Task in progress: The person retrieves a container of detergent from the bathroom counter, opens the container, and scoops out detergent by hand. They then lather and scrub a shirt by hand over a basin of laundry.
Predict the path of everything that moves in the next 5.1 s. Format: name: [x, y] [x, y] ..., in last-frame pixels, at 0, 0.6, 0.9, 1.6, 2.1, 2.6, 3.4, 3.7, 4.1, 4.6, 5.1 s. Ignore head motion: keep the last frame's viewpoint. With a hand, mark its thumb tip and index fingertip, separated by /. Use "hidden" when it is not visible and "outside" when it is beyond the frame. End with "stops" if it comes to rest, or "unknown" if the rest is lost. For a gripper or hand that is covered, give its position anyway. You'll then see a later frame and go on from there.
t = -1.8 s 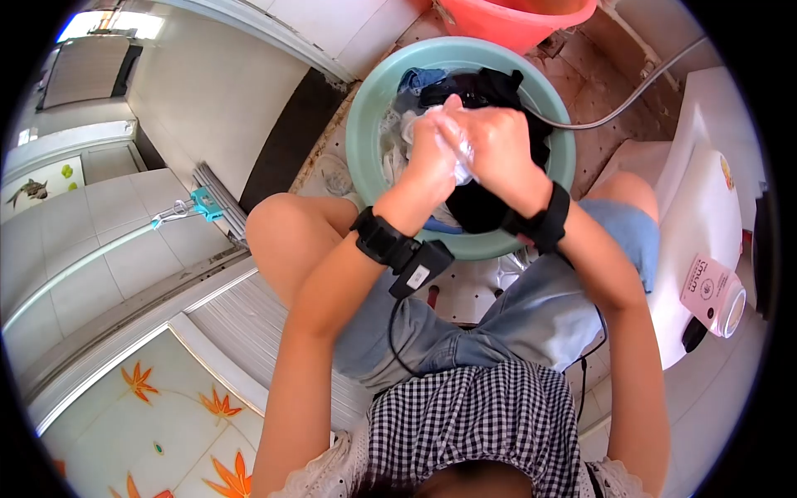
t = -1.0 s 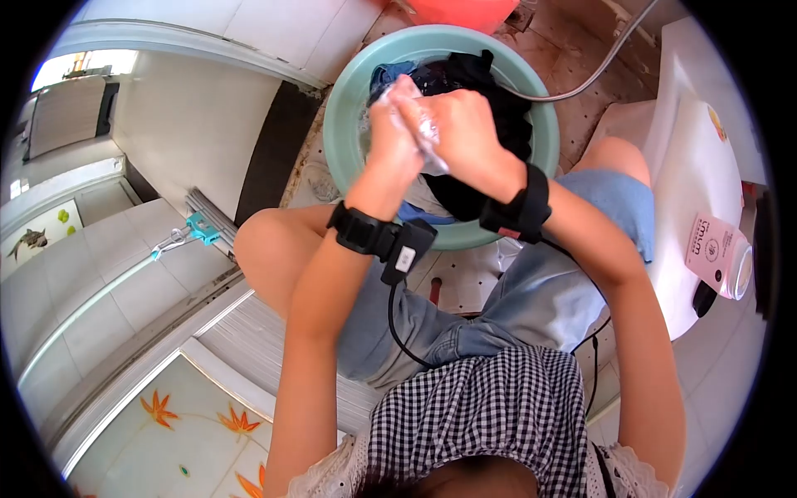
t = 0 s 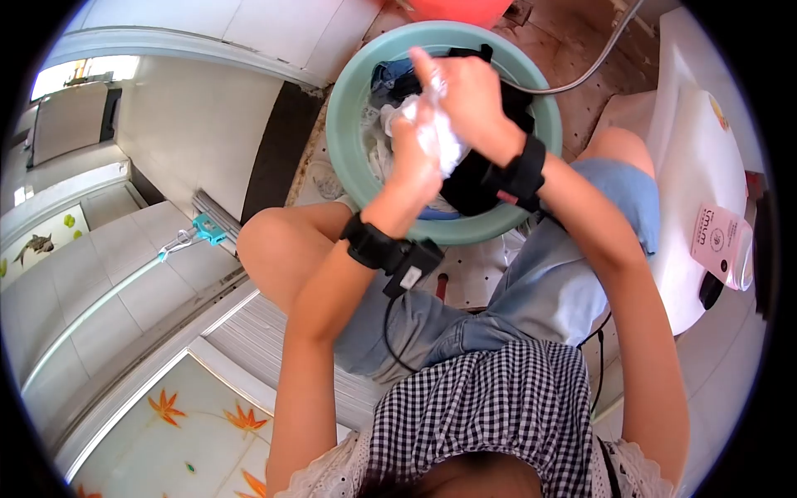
white shirt: [433, 129] [414, 116] [410, 121] [424, 122] [439, 115] [384, 105] [384, 105] [379, 99] [395, 103] [383, 87] [391, 86]
left hand: [425, 97]/[443, 100] [400, 72]/[427, 78] [393, 82]/[419, 84] [394, 96]/[416, 98] [402, 69]/[424, 73] [378, 92]/[368, 65] [388, 101]/[385, 71] [356, 79]/[357, 78] [396, 111]/[386, 81] [328, 57]/[331, 47] [350, 85]/[352, 75]
right hand: [411, 61]/[437, 87] [395, 102]/[411, 110] [396, 92]/[418, 108] [389, 119]/[414, 131] [426, 40]/[450, 68] [399, 84]/[417, 101] [396, 98]/[389, 98] [402, 66]/[386, 72] [422, 49]/[425, 48] [428, 58]/[434, 68] [457, 9]/[461, 24]

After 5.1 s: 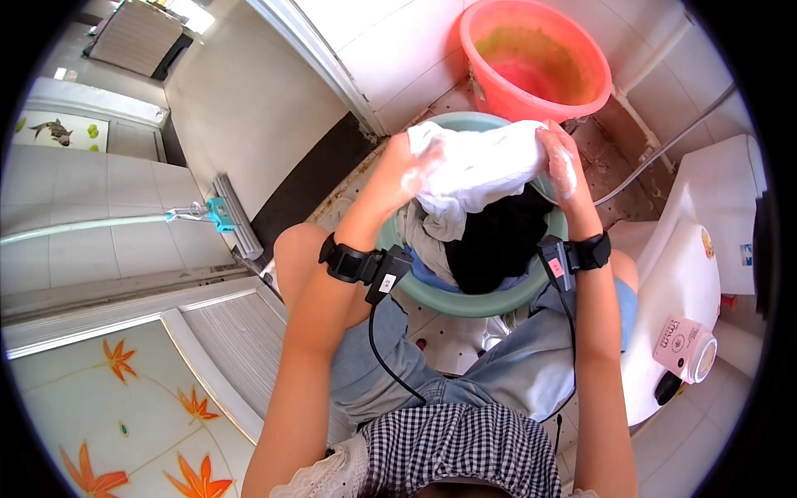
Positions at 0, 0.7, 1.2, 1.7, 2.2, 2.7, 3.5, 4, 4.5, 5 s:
white shirt: [473, 168] [470, 180] [466, 187] [470, 204] [459, 187] [462, 189] [461, 182] [465, 186] [466, 188] [471, 202]
left hand: [450, 155]/[451, 147] [472, 173]/[479, 157] [455, 152]/[466, 154] [477, 187]/[489, 192] [454, 173]/[459, 161] [460, 173]/[464, 165] [467, 172]/[474, 159] [470, 165]/[476, 167] [464, 165]/[470, 167] [476, 178]/[480, 184]
right hand: [540, 128]/[536, 140] [486, 166]/[488, 181] [491, 163]/[480, 177] [488, 152]/[495, 182] [479, 194]/[481, 205] [476, 200]/[475, 204] [485, 161]/[461, 178] [465, 190]/[469, 201] [459, 187]/[469, 204] [474, 170]/[485, 190]

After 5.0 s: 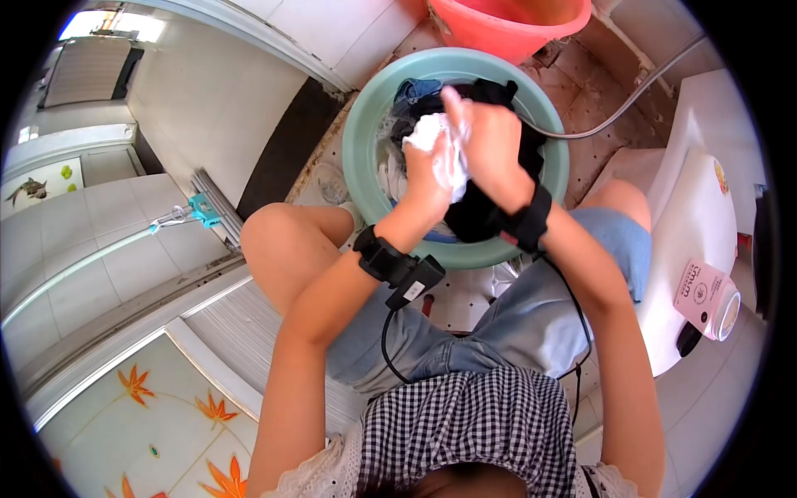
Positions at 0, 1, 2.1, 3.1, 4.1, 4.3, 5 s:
white shirt: [442, 147] [424, 132] [435, 133] [448, 151] [437, 163] [455, 143] [456, 148]
left hand: [443, 119]/[449, 125] [421, 96]/[417, 98] [439, 98]/[445, 98] [441, 120]/[460, 124] [437, 120]/[453, 126] [429, 109]/[441, 125] [452, 133]/[455, 116]
right hand: [437, 110]/[456, 130] [461, 101]/[464, 130] [425, 152]/[435, 156] [449, 97]/[468, 122] [422, 122]/[443, 134] [417, 156]/[430, 162] [466, 96]/[478, 119]

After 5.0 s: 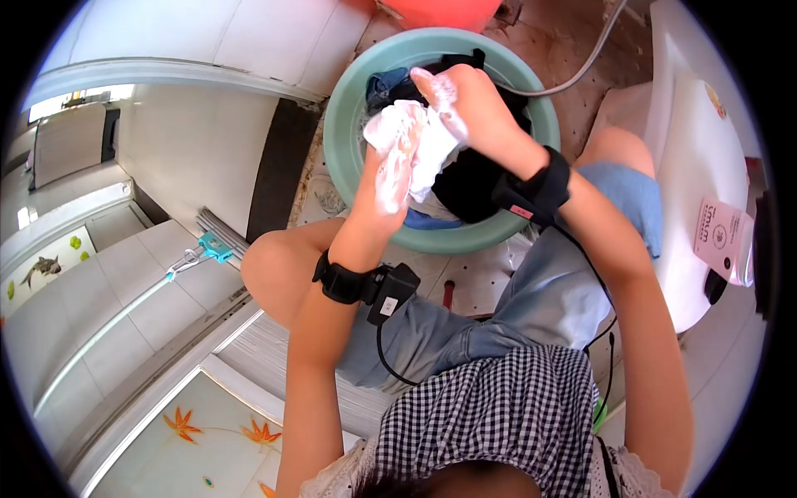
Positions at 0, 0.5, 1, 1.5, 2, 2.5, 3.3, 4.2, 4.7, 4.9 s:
white shirt: [418, 141] [373, 123] [370, 133] [363, 134] [380, 112] [374, 129] [367, 160] [382, 125] [373, 116] [393, 121]
left hand: [405, 129]/[408, 108] [365, 143]/[346, 89] [365, 114]/[362, 100] [335, 109]/[337, 97] [298, 114]/[312, 91] [321, 131]/[349, 89] [339, 135]/[353, 154] [350, 114]/[339, 105] [310, 95]/[299, 77] [366, 117]/[355, 106]
right hand: [415, 83]/[438, 102] [397, 90]/[410, 111] [390, 115]/[413, 104] [402, 110]/[419, 101] [449, 46]/[451, 40] [397, 135]/[386, 126] [401, 119]/[388, 73] [416, 69]/[435, 63] [424, 89]/[424, 76] [429, 60]/[431, 49]

